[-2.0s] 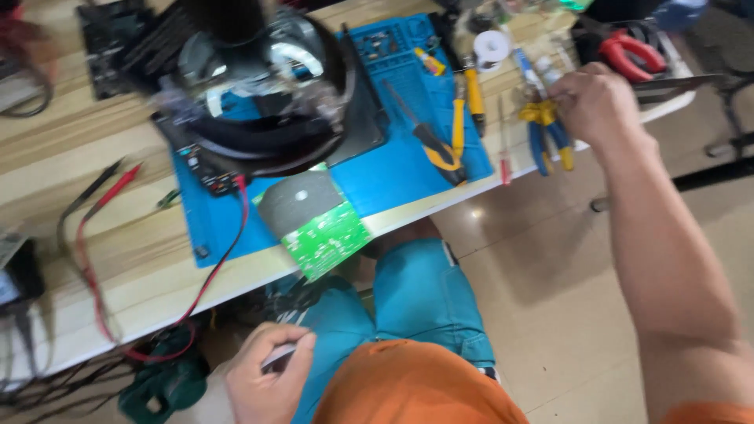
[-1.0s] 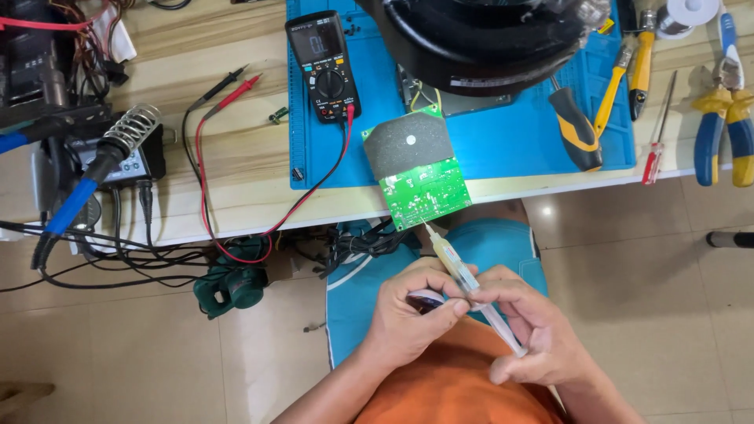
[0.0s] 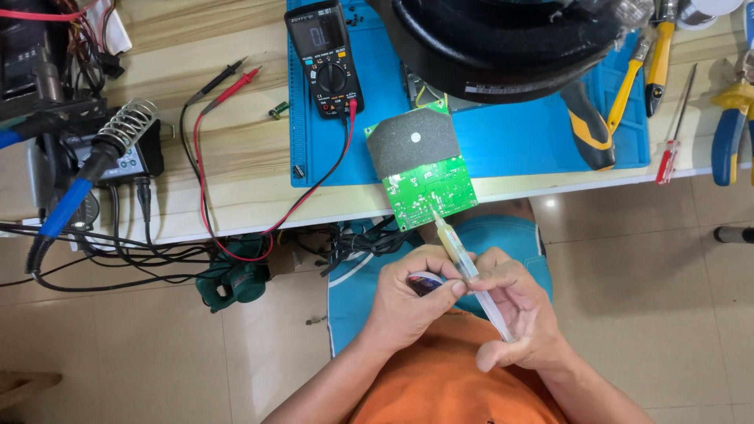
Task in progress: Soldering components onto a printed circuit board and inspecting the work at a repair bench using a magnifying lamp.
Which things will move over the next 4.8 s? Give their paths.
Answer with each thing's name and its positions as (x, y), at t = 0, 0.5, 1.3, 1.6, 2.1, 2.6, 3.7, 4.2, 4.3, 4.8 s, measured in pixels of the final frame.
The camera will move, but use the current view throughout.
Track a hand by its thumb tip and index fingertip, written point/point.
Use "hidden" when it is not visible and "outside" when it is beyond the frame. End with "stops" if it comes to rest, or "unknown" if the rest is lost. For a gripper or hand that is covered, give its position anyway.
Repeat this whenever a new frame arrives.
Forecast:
flux syringe: (474, 279) (473, 278) (472, 276) (474, 277) (478, 272) (478, 271) (723, 180) hidden hidden hidden
small round desoldering wick spool: (425, 283) (423, 280) (423, 280) (425, 281) (429, 275) (429, 275) (390, 287) (292, 285) (268, 295) (220, 312)
left hand: (466, 284)/(461, 283) (464, 282)/(458, 282) (463, 281)/(456, 279) (465, 283)/(458, 282) (469, 277)/(461, 276) (468, 277)/(461, 275) (427, 284)/(424, 288) (329, 264)/(323, 265) (303, 269)/(296, 272) (250, 284)/(249, 293)
right hand: (490, 366)/(476, 287) (482, 359)/(474, 284) (476, 353)/(473, 286) (482, 358)/(476, 285) (477, 347)/(479, 281) (476, 344)/(478, 281) (667, 222)/(716, 210) unknown

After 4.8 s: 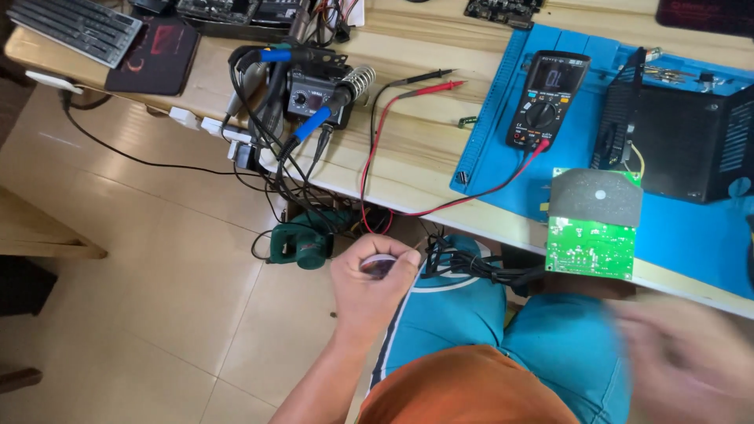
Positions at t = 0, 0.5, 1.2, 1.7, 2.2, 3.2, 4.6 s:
small round desoldering wick spool: (378, 265) (378, 282) (280, 338) (280, 329) (280, 322) (555, 250) (562, 244)
blue soldering iron: (326, 111) (326, 111) (321, 110) (289, 136) (550, 318) (669, 367) (651, 356)
left hand: (414, 254)/(410, 261) (411, 273)/(405, 281) (320, 325)/(325, 324) unknown
right hand: (599, 305)/(630, 320) (420, 262)/(422, 260) (316, 127)/(314, 91) (287, 132)/(284, 133) (557, 351)/(570, 336) (657, 373)/(670, 355) (642, 360)/(652, 346)

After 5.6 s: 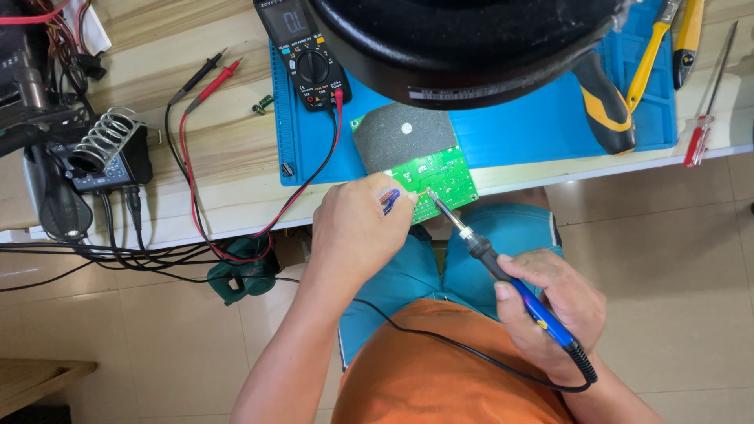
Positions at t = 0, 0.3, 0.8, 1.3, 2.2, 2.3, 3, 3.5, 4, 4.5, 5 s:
blue soldering iron: (507, 276) (505, 276) (501, 281) (497, 284) (493, 288) (494, 288) (494, 289) (493, 289) (491, 289) stops
right hand: (497, 284)/(500, 266) (497, 285)/(499, 266) (491, 287)/(494, 270) (488, 290)/(491, 272) (483, 293)/(489, 276) (483, 293)/(489, 276) (483, 294)/(489, 276) (481, 293)/(488, 277) (477, 293)/(485, 276) stops

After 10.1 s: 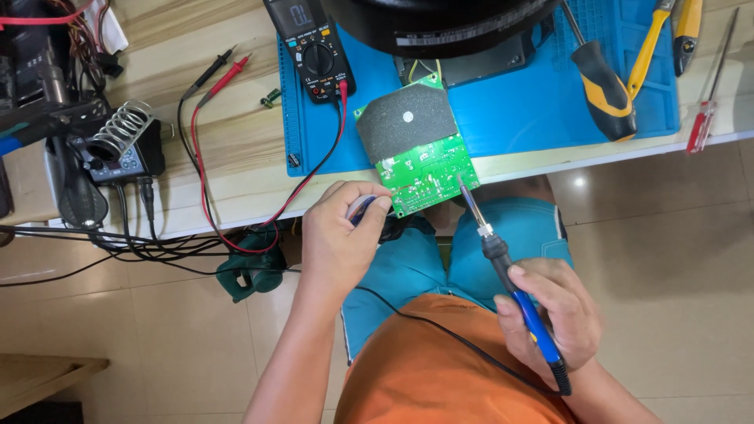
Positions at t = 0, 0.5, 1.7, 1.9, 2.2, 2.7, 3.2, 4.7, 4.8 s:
small round desoldering wick spool: (362, 208) (376, 200) (379, 195) (380, 195) (380, 197) (385, 197) stops
blue soldering iron: (511, 281) (500, 279) (491, 270) (490, 272) (483, 277) (484, 275) (490, 276) (482, 276) (482, 277)
left hand: (383, 202)/(388, 199) (401, 199)/(388, 169) (404, 198)/(385, 179) (403, 197)/(387, 179) (401, 196)/(388, 180) (404, 195)/(399, 180) stops
right hand: (500, 300)/(518, 275) (488, 294)/(498, 271) (479, 283)/(485, 262) (479, 281)/(485, 264) (469, 280)/(476, 265) (473, 279)/(476, 266) (476, 272)/(476, 261) (472, 277)/(475, 264) (473, 278)/(475, 265)

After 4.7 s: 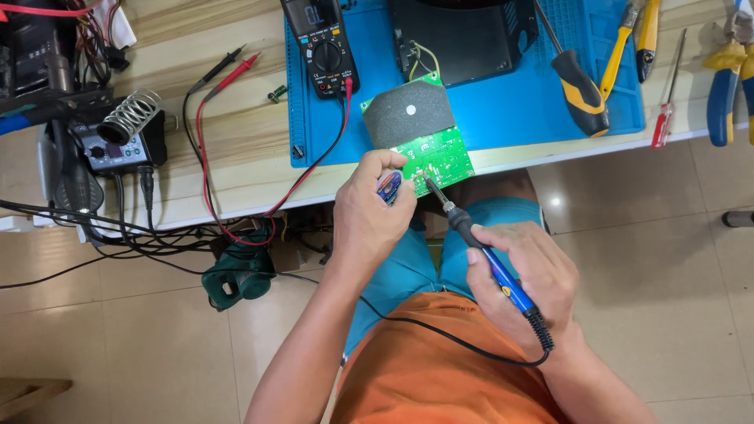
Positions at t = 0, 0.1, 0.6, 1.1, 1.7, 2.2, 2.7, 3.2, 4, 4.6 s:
small round desoldering wick spool: (390, 186) (390, 186) (390, 184) (390, 181) (389, 181) (387, 181) (388, 180) (393, 184) (413, 193) (402, 190)
left hand: (409, 184)/(404, 164) (408, 184)/(405, 164) (409, 183)/(405, 164) (407, 185)/(406, 165) (405, 185)/(405, 165) (405, 185)/(405, 166) (407, 184)/(406, 167) (408, 182)/(407, 167) (410, 189)/(412, 182) (404, 180)/(409, 171)

